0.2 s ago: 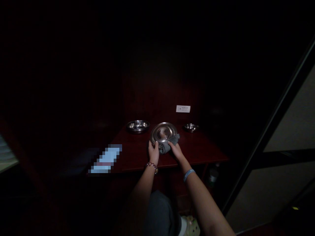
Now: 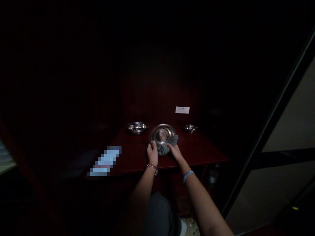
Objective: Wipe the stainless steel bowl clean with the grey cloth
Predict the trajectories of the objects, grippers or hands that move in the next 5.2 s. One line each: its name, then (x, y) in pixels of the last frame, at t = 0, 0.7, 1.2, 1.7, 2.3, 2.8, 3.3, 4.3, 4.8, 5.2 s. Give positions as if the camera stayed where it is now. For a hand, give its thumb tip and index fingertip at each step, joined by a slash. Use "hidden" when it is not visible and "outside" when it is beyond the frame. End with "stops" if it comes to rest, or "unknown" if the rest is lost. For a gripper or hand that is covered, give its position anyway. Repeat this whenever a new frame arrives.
left hand: (155, 141)/(156, 142) (158, 143)/(158, 141) (162, 146)/(159, 142) (161, 146)/(159, 141) (159, 144)/(155, 140) (159, 144)/(157, 141) (161, 146)/(159, 141) (159, 145)/(159, 143) (155, 144)/(150, 138) (159, 144)/(153, 139)

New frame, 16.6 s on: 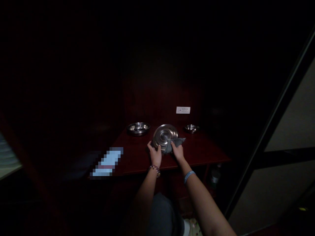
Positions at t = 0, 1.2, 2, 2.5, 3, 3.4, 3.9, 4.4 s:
left hand: (160, 145)/(152, 140) (164, 147)/(155, 140) (159, 143)/(157, 140) (166, 147)/(157, 140) (162, 145)/(156, 140) (158, 143)/(158, 142) (158, 143)/(158, 142) (163, 147)/(156, 141)

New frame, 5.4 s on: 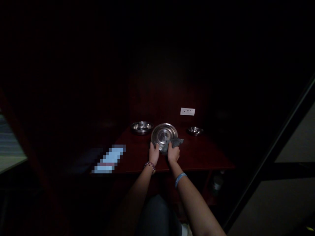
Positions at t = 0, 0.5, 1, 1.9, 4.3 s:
left hand: (159, 143)/(156, 138) (162, 144)/(154, 138) (160, 144)/(153, 138) (165, 145)/(161, 142) unknown

